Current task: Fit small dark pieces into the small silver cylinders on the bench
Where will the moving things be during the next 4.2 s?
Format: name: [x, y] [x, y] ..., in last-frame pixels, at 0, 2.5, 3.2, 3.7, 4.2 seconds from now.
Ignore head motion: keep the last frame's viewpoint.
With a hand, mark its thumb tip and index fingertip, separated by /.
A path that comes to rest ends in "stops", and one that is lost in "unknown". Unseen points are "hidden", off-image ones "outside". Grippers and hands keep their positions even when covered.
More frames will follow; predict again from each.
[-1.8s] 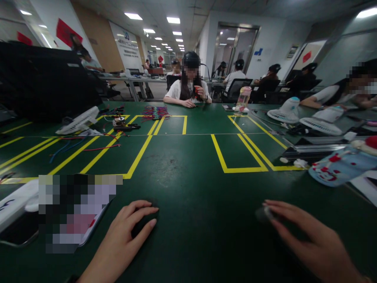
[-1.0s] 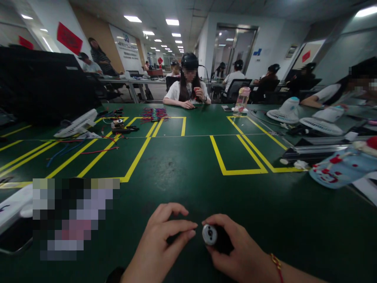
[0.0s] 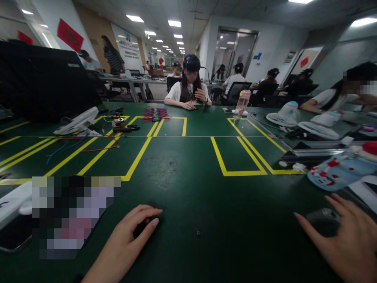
small silver cylindrical motor: [322, 220] [322, 220] [322, 220] [215, 239] [206, 233]
left hand: [157, 220]/[163, 210] [158, 225]/[164, 215] [158, 224]/[165, 215] [158, 225]/[164, 215] [205, 234]/[209, 230]

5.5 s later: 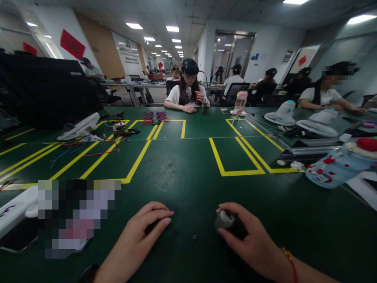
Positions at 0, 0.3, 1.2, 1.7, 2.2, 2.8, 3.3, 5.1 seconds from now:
small silver cylindrical motor: [224, 221] [315, 208] [313, 212] [313, 212] [299, 206] [204, 225] [207, 225] [305, 204]
small dark ring piece: [194, 237] [194, 237] hidden hidden hidden [204, 225] hidden hidden
left hand: [167, 221]/[174, 215] [146, 219]/[151, 216] [152, 224]/[157, 224] [153, 224]/[157, 225] [152, 226]/[158, 224] [183, 231]/[190, 219] [193, 226]/[197, 227] [153, 230]/[159, 224]
right hand: [228, 229]/[224, 207] [304, 209]/[313, 200] unknown

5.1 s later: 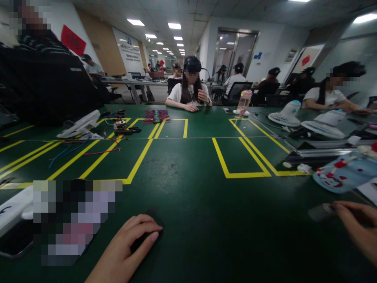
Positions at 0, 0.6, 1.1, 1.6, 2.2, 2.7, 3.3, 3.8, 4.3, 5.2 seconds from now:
small silver cylindrical motor: [320, 212] [320, 212] [223, 235] [210, 234] [244, 222] [320, 217] [334, 222] [334, 222] [305, 214] [214, 230]
small dark ring piece: hidden hidden hidden hidden [199, 235] [199, 235] hidden hidden hidden [208, 228]
left hand: [156, 235]/[162, 228] [155, 234]/[163, 226] [156, 234]/[164, 225] [207, 228]/[215, 230] [190, 229]/[198, 213] [158, 224]/[165, 212] [160, 226]/[167, 218] [161, 226]/[168, 219] [161, 228]/[168, 219] [208, 224]/[215, 228]

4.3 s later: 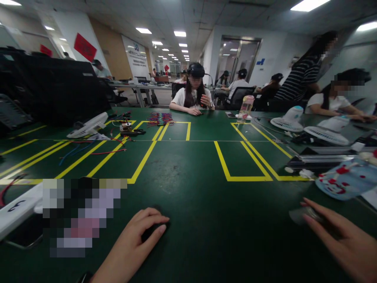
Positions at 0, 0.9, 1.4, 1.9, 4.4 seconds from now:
small silver cylindrical motor: [302, 215] [213, 228] [218, 230] [290, 214] hidden
left hand: [163, 227]/[170, 219] [208, 224]/[216, 228] [203, 229]/[208, 234] [166, 230]/[176, 218] [161, 232]/[171, 222]
right hand: [299, 222]/[296, 201] [216, 246]/[209, 223] [219, 247]/[210, 222] [285, 224]/[280, 204] unknown

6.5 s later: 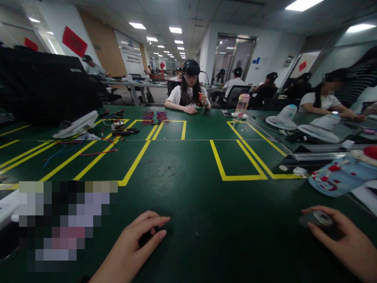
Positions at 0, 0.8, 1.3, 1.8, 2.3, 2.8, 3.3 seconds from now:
small silver cylindrical motor: [316, 220] [315, 222] [314, 223] [302, 220] [202, 230] [207, 229] [305, 216]
small dark ring piece: [197, 234] hidden hidden hidden [202, 227] [197, 229] [193, 232]
left hand: [164, 231]/[172, 219] [164, 231]/[173, 221] [164, 232]/[173, 222] [165, 233]/[174, 225] [184, 232]/[191, 220] [191, 230]/[198, 231] [153, 231]/[161, 220]
right hand: [315, 224]/[314, 208] [288, 214]/[283, 206] unknown

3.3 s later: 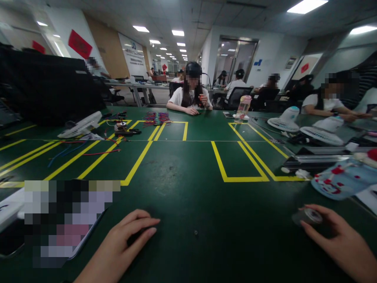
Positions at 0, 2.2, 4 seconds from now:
small silver cylindrical motor: [306, 218] [271, 219] [314, 219]
right hand: [303, 225]/[307, 206] [267, 235]/[259, 209] [243, 235]/[235, 208]

